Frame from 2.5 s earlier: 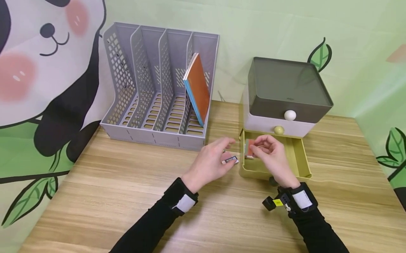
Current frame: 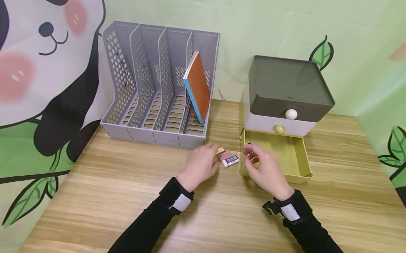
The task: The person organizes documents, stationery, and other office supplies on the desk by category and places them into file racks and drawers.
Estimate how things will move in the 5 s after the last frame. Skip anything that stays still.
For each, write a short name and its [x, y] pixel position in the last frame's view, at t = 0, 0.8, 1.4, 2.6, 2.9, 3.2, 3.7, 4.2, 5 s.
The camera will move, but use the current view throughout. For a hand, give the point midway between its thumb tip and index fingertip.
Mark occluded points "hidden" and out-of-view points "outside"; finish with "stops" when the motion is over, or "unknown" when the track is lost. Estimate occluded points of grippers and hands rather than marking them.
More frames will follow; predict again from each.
yellow eraser: [220, 150] hidden hidden [230, 149] [234, 151] [234, 152] [238, 154] [246, 153] [268, 148]
left hand: [217, 153] [226, 148] [224, 149] [228, 147] [231, 148] [232, 149] [236, 150] [239, 149] [244, 154]
right hand: [239, 152] [243, 152] [242, 152] [244, 147] [240, 146] [238, 148] [237, 150] [243, 149] [262, 142]

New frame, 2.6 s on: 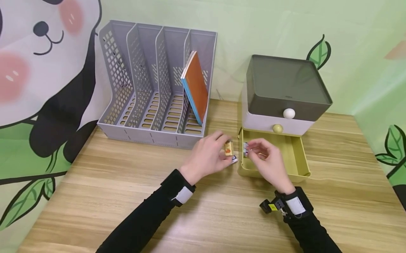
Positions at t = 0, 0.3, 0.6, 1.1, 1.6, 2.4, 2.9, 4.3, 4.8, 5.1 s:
yellow eraser: [228, 148] [232, 150] [233, 151] [237, 154] [244, 152] [267, 148] [267, 151] [262, 151] stops
left hand: [226, 147] [229, 148] [231, 149] [235, 150] [237, 148] [242, 153] [241, 160] [239, 158] [228, 148] [224, 147]
right hand: [242, 147] [238, 146] [237, 147] [235, 149] [242, 148] [261, 142] [260, 144] [257, 149] [257, 143] [248, 142]

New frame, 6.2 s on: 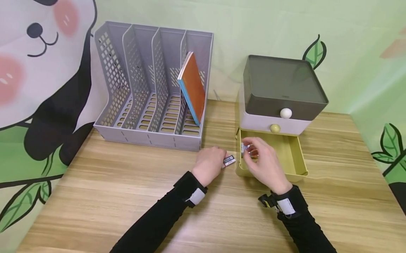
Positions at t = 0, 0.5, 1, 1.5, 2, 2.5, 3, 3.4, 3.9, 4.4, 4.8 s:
pink eraser: hidden hidden [223, 150] [235, 136] [241, 136] [245, 140] [247, 144] [249, 144] [250, 143] [258, 141] [270, 140]
left hand: [218, 159] [217, 158] [215, 154] [225, 142] [231, 142] [235, 146] [239, 150] [241, 150] [242, 150] [239, 144] [241, 148]
right hand: [238, 145] [238, 145] [239, 145] [242, 142] [246, 136] [246, 136] [244, 138] [244, 139] [246, 138] [253, 136] [264, 135]

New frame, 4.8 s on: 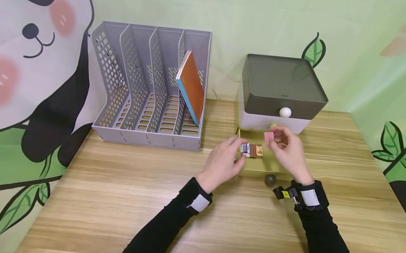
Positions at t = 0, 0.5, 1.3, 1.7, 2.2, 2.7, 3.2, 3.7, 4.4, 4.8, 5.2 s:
pink eraser: [269, 139] [270, 147] [265, 149] stops
white eraser with dark blue label: [229, 159] [229, 159] [229, 159] [229, 159] [229, 159] [229, 159] [229, 159] [229, 159] [231, 158] [225, 154] [219, 149]
left hand: [240, 148] [240, 152] [240, 153] [240, 153] [240, 153] [239, 153] [236, 150] [223, 146] [222, 168] [223, 161] [221, 148]
right hand: [263, 135] [264, 143] [259, 147] [258, 148] [258, 145] [259, 144] [259, 143] [250, 138] [242, 141] stops

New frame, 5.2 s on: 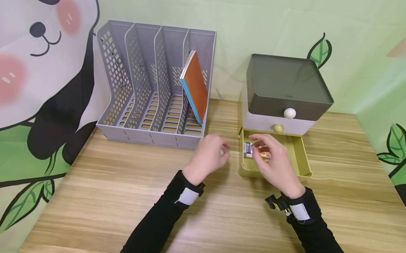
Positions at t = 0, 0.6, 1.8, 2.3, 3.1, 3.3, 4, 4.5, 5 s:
white eraser with dark blue label: [223, 150] [246, 147] [259, 143] [277, 142] [281, 150] [281, 151] [279, 153] [280, 153] [278, 150]
left hand: [224, 148] [236, 143] [239, 138] [243, 145] [251, 145] [250, 148] [242, 151] [243, 153] [249, 158]
right hand: [246, 142] [244, 142] [253, 142] [270, 136] [273, 143] stops

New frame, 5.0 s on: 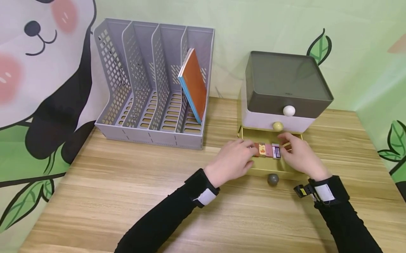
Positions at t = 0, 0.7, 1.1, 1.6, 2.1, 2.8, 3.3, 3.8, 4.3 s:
yellow-green drawer: [274, 155] [274, 155] [274, 154] [275, 151] [273, 147] [272, 143] [272, 143] [272, 143] [271, 140]
left hand: [248, 156] [244, 167] [244, 167] [245, 161] [247, 155] [245, 152] [243, 153] [244, 152] [241, 148]
right hand: [270, 142] [260, 174] [261, 175] [262, 170] [262, 162] [264, 150] [266, 160] [266, 160] [264, 153]

